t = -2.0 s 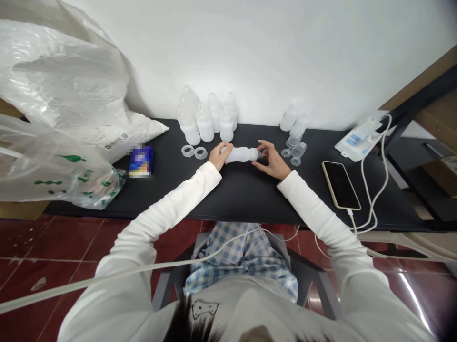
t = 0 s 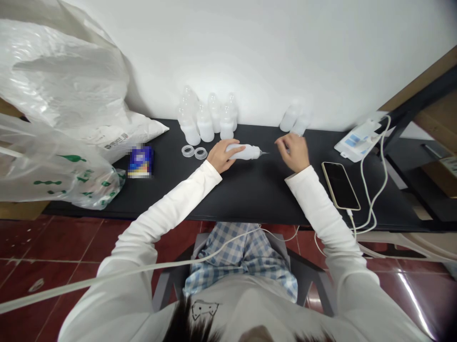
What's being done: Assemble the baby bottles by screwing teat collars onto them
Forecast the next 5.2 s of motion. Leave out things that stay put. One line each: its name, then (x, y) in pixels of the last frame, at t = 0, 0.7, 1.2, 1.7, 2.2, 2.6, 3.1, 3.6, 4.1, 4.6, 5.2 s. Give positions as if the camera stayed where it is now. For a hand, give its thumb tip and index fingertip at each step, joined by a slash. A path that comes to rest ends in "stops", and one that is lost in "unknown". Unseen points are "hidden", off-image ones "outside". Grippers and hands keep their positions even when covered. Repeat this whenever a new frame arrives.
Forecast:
large frosted baby bottle: (240, 151) (236, 145) (241, 148) (244, 153) (248, 154) (255, 149) (245, 124) (243, 119) stops
white collar with teat: (256, 152) (253, 143) (260, 149) (263, 154) (268, 153) (268, 137) (249, 113) (245, 106) stops
clear bottle cap: (302, 150) (304, 150) (271, 150) (271, 155) (274, 153) (276, 130) (250, 106) (246, 98) stops
white collar ring: (201, 153) (201, 153) (201, 153) (201, 153) (201, 153) (201, 153) (201, 154) (222, 153) (247, 153) (243, 147) (246, 150)
clear pointed teat: (286, 153) (286, 153) (286, 153) (286, 153) (286, 153) (286, 153) (286, 153) (277, 152) (266, 151) (255, 150) (248, 149)
left hand: (234, 155)/(244, 147) (239, 151)/(233, 139) (242, 145)/(234, 141) (247, 142)/(238, 152) (254, 163)/(243, 144) (253, 164)/(249, 145) (228, 155)/(226, 144) (237, 159)/(238, 149) (245, 151)/(243, 148) (239, 143)/(241, 146) (246, 144)/(240, 148)
right hand: (278, 141)/(273, 143) (304, 141)/(308, 144) (284, 143)/(277, 143) (274, 152)/(269, 152) (279, 140)/(274, 149) (259, 147)/(272, 131) (241, 123)/(254, 105) (264, 140)/(264, 140) (283, 154)/(283, 153) (256, 148)/(252, 142) (245, 147)/(252, 150)

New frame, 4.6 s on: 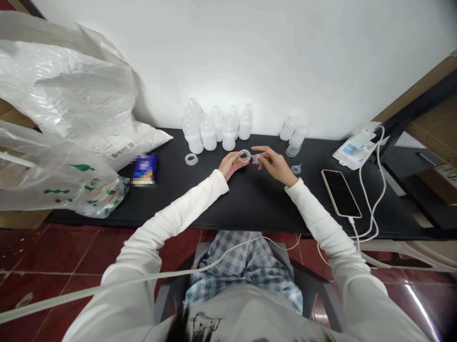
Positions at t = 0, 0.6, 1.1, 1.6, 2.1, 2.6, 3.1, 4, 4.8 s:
white collar ring: (244, 156) (248, 159) (246, 160) (246, 164) (249, 163) (247, 164) (248, 162) (247, 166) (292, 154)
clear pointed teat: (256, 159) (250, 158) (247, 160) (247, 164) (249, 163) (247, 163) (248, 161) (249, 162) (299, 158)
left hand: (241, 151)/(242, 154) (248, 153)/(241, 156) (247, 155)/(240, 157) (248, 160)/(241, 161) (252, 165)/(245, 160) (249, 165)/(244, 161) (251, 162)/(247, 159) (249, 165)/(243, 159) (292, 130)/(285, 117)
right hand: (258, 156)/(253, 150) (246, 156)/(253, 158) (248, 157)/(249, 156) (246, 161)/(250, 160) (249, 161)/(252, 159) (247, 161)/(254, 162) (249, 161)/(254, 159) (250, 164)/(249, 163) (291, 151)/(298, 158)

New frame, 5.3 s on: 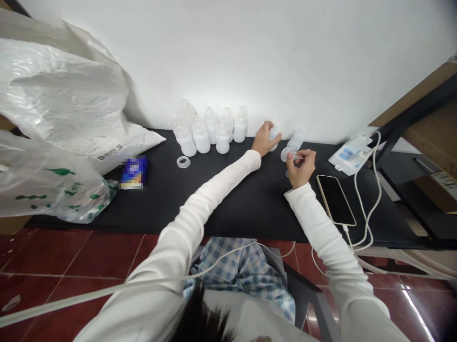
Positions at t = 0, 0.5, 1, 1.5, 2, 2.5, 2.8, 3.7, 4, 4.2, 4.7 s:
white collar ring: (287, 155) (255, 167) (253, 172) (253, 171) (251, 170) (252, 167) (252, 169) (254, 168) (255, 172) (255, 169) (254, 163)
clear pointed teat: (296, 159) (262, 168) (260, 172) (259, 171) (257, 170) (258, 167) (258, 169) (260, 169) (262, 173) (261, 171) (261, 161)
small frosted baby bottle: (273, 137) (237, 169) (238, 173) (234, 178) (236, 171) (238, 170) (238, 171) (241, 172) (243, 174) (244, 172) (242, 168)
left hand: (279, 135)/(275, 126) (242, 175)/(242, 161) (246, 181)/(247, 166) (248, 168)/(247, 169) (246, 178)/(246, 164) (246, 180)/(248, 159) (245, 178)/(247, 161) (248, 178)/(250, 161) (248, 179)/(253, 164) (245, 173)/(253, 164) (247, 172)/(248, 156)
right hand: (287, 153)/(294, 155) (259, 170)/(261, 164) (259, 173)/(256, 178) (256, 177)/(253, 179) (256, 174)/(252, 166) (251, 178)/(252, 160) (250, 177)/(251, 164) (251, 175)/(252, 160) (249, 176)/(255, 168) (249, 172)/(257, 172) (279, 151)/(282, 142)

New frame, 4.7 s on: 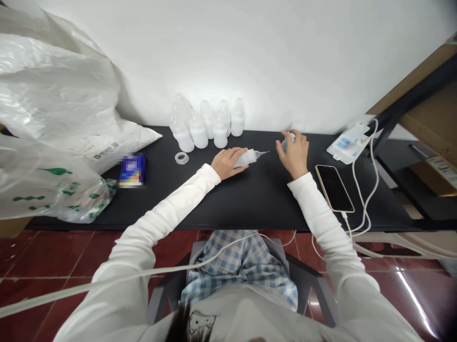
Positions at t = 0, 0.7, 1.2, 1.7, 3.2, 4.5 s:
white collar ring: (253, 156) (252, 154) (255, 166) (252, 155) (236, 121) (236, 121)
small frosted baby bottle: (241, 160) (239, 155) (241, 166) (242, 156) (236, 133) (235, 134)
clear bottle cap: (286, 143) (264, 153) (263, 167) (259, 155) (237, 113) (237, 114)
white collar ring: (181, 158) (181, 158) (181, 158) (181, 158) (181, 158) (250, 148)
clear pointed teat: (290, 165) (290, 165) (290, 165) (290, 165) (290, 165) (253, 147)
left hand: (247, 165)/(246, 149) (242, 161)/(246, 147) (248, 175)/(252, 162) (249, 162)/(250, 146) (235, 147)/(237, 143) (248, 144)/(247, 145)
right hand: (277, 142)/(280, 133) (263, 154)/(265, 147) (257, 163)/(256, 165) (266, 146)/(256, 151) (291, 171)/(286, 164) (249, 146)/(252, 143)

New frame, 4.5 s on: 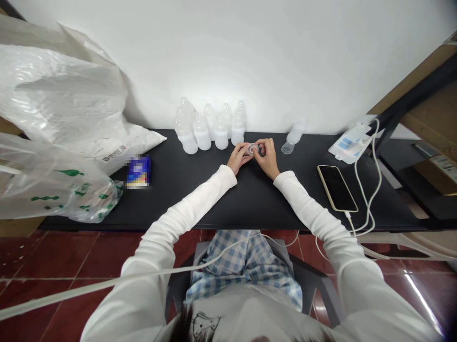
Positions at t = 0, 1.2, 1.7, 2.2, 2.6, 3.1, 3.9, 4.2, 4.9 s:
white collar ring: (252, 149) (252, 151) (251, 154) (251, 153) (253, 154) (252, 155) (300, 149) (308, 146) (259, 159)
clear pointed teat: (255, 148) (252, 151) (251, 153) (251, 152) (254, 153) (254, 154) (309, 153) (316, 151) (266, 159)
small frosted baby bottle: (295, 134) (295, 134) (295, 134) (295, 134) (295, 134) (295, 134) (297, 133) (303, 124) (243, 161)
left hand: (250, 146)/(250, 146) (254, 148)/(249, 148) (255, 154)/(249, 153) (254, 157)/(250, 151) (255, 158)/(250, 153) (254, 156)/(247, 151) (305, 127)/(294, 118) (309, 130)/(303, 119) (249, 170)/(247, 154)
right hand: (252, 147)/(254, 144) (254, 149)/(255, 149) (251, 150)/(256, 151) (252, 152)/(256, 149) (250, 152)/(257, 151) (255, 150)/(254, 148) (307, 146)/(304, 145) (318, 147)/(315, 140) (262, 161)/(264, 156)

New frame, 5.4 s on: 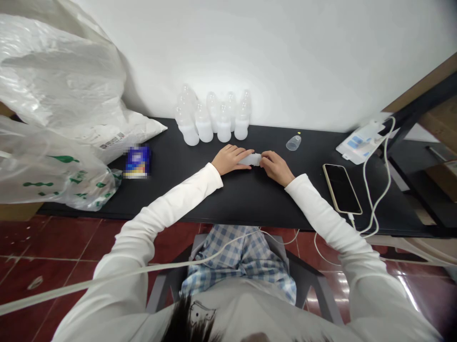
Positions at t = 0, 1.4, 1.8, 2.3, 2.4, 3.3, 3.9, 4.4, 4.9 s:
white collar ring: (257, 160) (258, 160) (257, 157) (262, 158) (261, 158) (244, 152) (262, 160) (262, 159) (256, 151)
clear pointed teat: hidden (263, 159) (264, 157) (260, 156) (259, 156) (253, 153) hidden hidden (262, 151)
small frosted baby bottle: (245, 160) (246, 161) (245, 158) (250, 160) (250, 161) (232, 153) (249, 161) (249, 160) (245, 153)
clear bottle cap: (293, 143) (293, 143) (293, 143) (293, 143) (293, 143) (303, 146) (270, 159) (270, 159) (263, 152)
left hand: (252, 168)/(253, 153) (252, 167)/(255, 152) (253, 166)/(254, 147) (257, 168)/(256, 150) (257, 168)/(257, 151) (240, 161)/(239, 145) (259, 168)/(257, 152) (259, 168)/(257, 152) (255, 159)/(251, 145)
right hand: (263, 161)/(260, 167) (257, 159)/(259, 162) (255, 163)/(256, 149) (258, 157)/(259, 151) (259, 156)/(259, 153) (294, 144)/(301, 143) (268, 153)/(264, 157) (272, 150)/(263, 154) (270, 138)/(261, 147)

